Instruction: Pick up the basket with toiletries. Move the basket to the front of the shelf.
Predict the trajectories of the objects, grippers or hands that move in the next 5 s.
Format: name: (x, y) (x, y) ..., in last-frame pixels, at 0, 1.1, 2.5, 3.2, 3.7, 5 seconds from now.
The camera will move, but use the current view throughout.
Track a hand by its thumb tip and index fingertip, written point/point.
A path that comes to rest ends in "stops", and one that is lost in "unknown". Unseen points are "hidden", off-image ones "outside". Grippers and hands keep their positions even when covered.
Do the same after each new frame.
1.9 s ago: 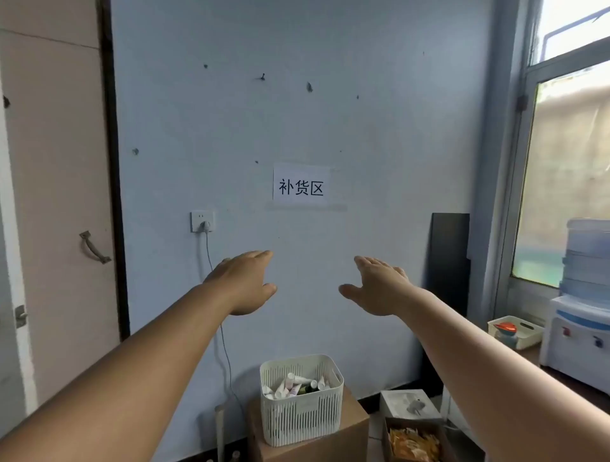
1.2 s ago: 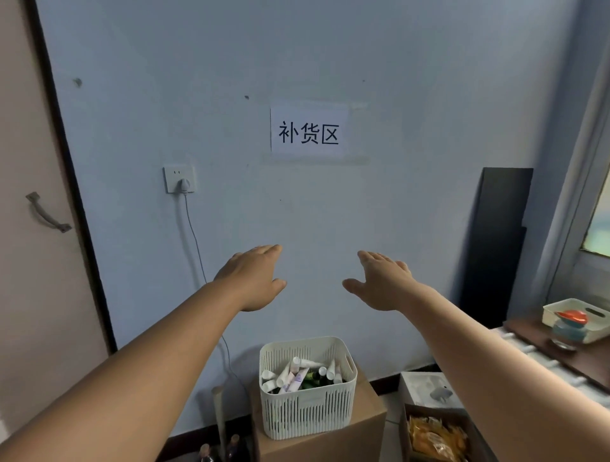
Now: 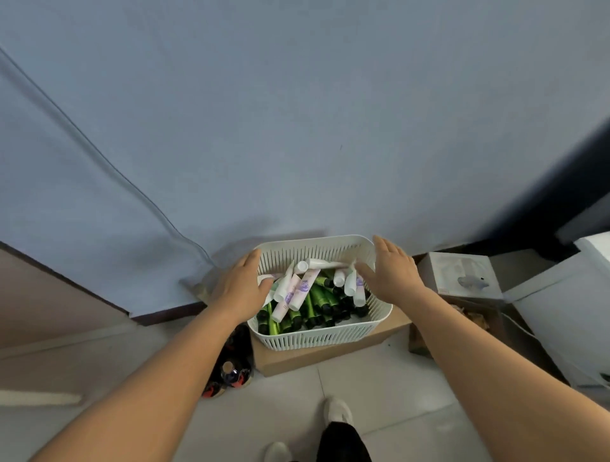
white slotted plastic basket: (317, 293) (318, 296) (245, 319) outside outside hidden
left hand: (271, 274)/(256, 243) (255, 292)/(244, 271) (114, 369)/(107, 341) outside unknown
right hand: (357, 259)/(376, 232) (378, 274)/(380, 253) (325, 264)/(314, 242) (116, 372)/(85, 356) outside unknown

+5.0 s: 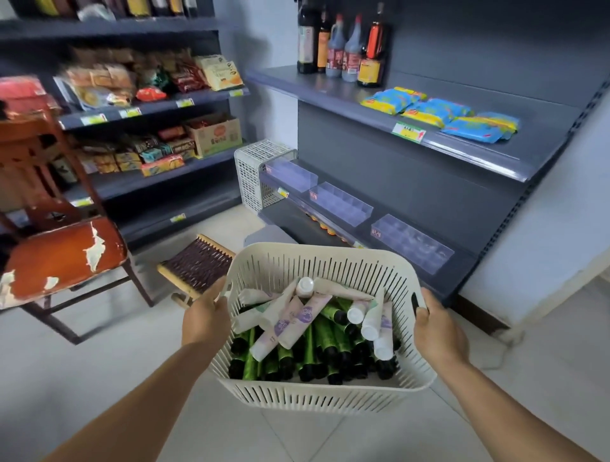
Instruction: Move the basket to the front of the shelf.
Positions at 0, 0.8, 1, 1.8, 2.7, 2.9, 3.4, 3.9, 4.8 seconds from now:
white slotted plastic basket: (322, 328) (306, 226) (303, 213) (309, 183) (312, 173) (310, 174) (301, 176) (296, 187) (271, 218)
left hand: (218, 297)/(224, 273) (237, 190)/(238, 180) (241, 178)/(243, 169) (263, 147)/(267, 143) (274, 134)/(277, 131) (274, 136)/(279, 133) (273, 137)/(278, 136) (268, 146)/(275, 144) (252, 178)/(258, 177)
right hand: (427, 305)/(419, 286) (371, 197)/(370, 190) (363, 184)/(365, 178) (355, 161)/(359, 159) (357, 156)/(360, 160) (353, 158)/(357, 156) (334, 164)/(342, 163) (327, 178)/(335, 173) (292, 212)/(301, 213)

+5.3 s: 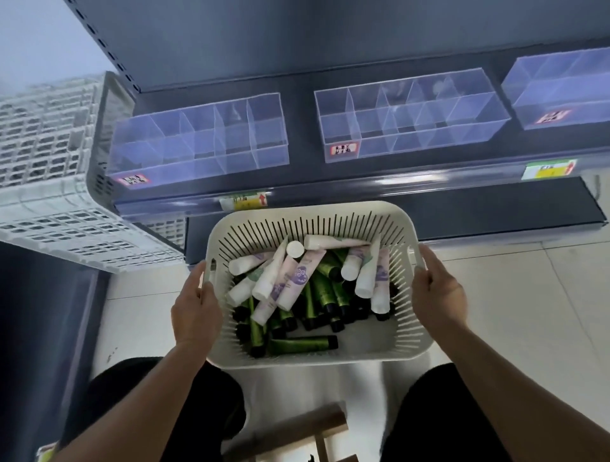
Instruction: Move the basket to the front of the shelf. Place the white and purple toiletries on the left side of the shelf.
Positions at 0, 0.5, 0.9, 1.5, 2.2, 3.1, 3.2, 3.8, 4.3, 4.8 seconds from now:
white slotted plastic basket: (316, 286) (317, 283) (345, 286) (378, 274) (384, 274) stops
white tube with green print: (270, 271) (270, 271) (270, 271) (270, 271) (270, 271) (338, 249) (341, 254) (334, 269) (327, 285) (310, 218)
white tube with green print: (295, 250) (295, 250) (295, 250) (295, 250) (295, 250) (351, 263) (352, 266) (355, 276) (356, 275) (340, 230)
left hand: (206, 283)/(206, 261) (211, 283)/(218, 259) (235, 285)/(244, 264) (277, 275)/(284, 255) (326, 278)/(311, 240) (342, 269)/(336, 256) (341, 270)/(337, 256) (344, 283)/(344, 246) (330, 271)/(327, 259) (309, 210)/(315, 203)
right hand: (423, 266)/(420, 242) (423, 270)/(416, 245) (446, 260)/(437, 244) (486, 250)/(476, 230) (380, 261)/(394, 223) (344, 271)/(357, 270) (347, 282)/(356, 262) (343, 266)/(342, 247) (340, 267)/(335, 232) (347, 205)/(346, 205)

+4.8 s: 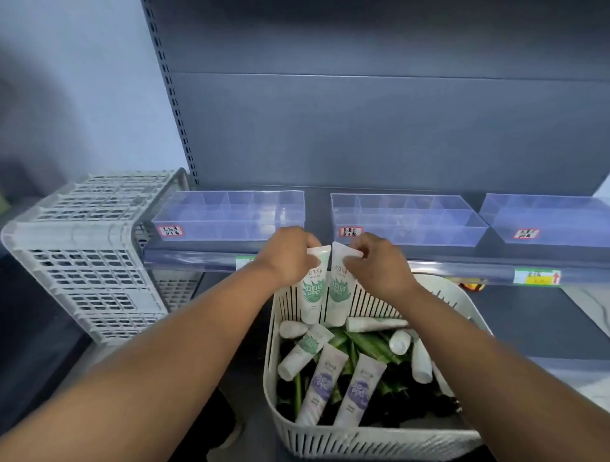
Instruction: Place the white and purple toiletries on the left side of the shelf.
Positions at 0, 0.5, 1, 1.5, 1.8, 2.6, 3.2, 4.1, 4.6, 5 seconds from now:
white tube with green print: (314, 284) (267, 169) (260, 171) (261, 182) stops
white tube with green print: (341, 284) (298, 175) (284, 169) (284, 182) stops
white tube with purple print: (322, 385) (322, 385) (322, 385) (322, 385) (322, 385) (322, 385) (321, 387) (257, 243) (185, 158) (195, 159)
white tube with purple print: (359, 391) (359, 391) (359, 391) (359, 391) (359, 391) (359, 391) (363, 386) (286, 236) (211, 153) (215, 159)
left hand: (315, 257)/(321, 254) (260, 140)/(266, 140) (254, 151)/(259, 153) (263, 164)/(257, 151) (280, 182)/(267, 150) (333, 352)/(333, 315) (334, 360)/(331, 344) (261, 216)/(268, 212) (183, 136)/(193, 136) (194, 137)/(201, 134)
right hand: (349, 257)/(348, 258) (304, 148)/(301, 153) (287, 149)/(286, 151) (285, 162)/(292, 152) (294, 189)/(308, 161) (357, 360)/(362, 325) (360, 372)/(365, 355) (292, 205)/(297, 216) (221, 133)/(224, 141) (219, 142)/(219, 150)

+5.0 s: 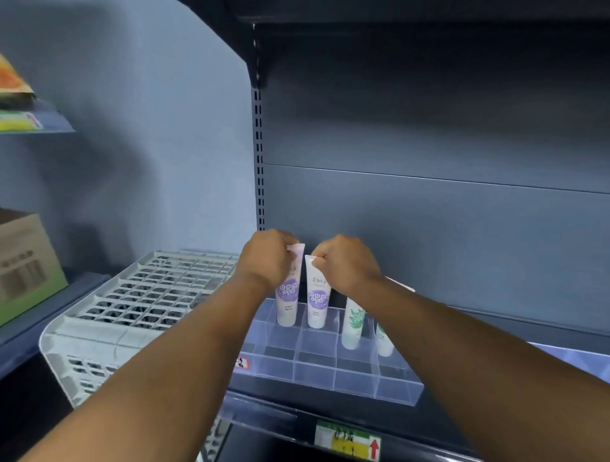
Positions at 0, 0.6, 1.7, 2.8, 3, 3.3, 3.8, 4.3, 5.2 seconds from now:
white tube with purple print: (289, 285) (286, 304) stops
white tube with purple print: (317, 291) (318, 304) (325, 303) stops
white tube with purple print: outside outside outside outside outside outside outside outside (365, 334)
white tube with green print: outside outside outside outside outside outside outside outside (399, 338)
left hand: (287, 250)/(294, 244) (289, 271)/(293, 260) outside outside outside outside outside outside (359, 309)/(369, 289)
right hand: (316, 259)/(314, 266) (320, 274)/(321, 276) outside outside outside outside outside outside (411, 305)/(406, 302)

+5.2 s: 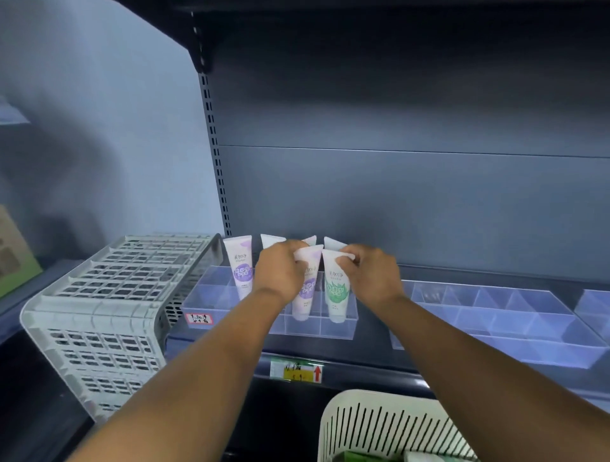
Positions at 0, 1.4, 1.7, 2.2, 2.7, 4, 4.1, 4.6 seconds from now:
white tube with purple print: (306, 283) (298, 297) stops
white tube with green print: (336, 286) (341, 297) stops
white tube with purple print: outside outside outside outside outside (363, 441) (339, 416) (224, 274)
white tube with green print: outside outside outside outside outside outside outside (220, 292)
left hand: (298, 262)/(307, 246) outside/(405, 402) outside/(442, 441) outside outside (366, 408)/(367, 364) (338, 375)/(339, 348) (221, 243)/(228, 233)
right hand: (340, 255)/(338, 254) (454, 456)/(461, 403) outside/(489, 456) outside outside (399, 373)/(393, 355) (377, 350)/(372, 335) (266, 233)/(264, 232)

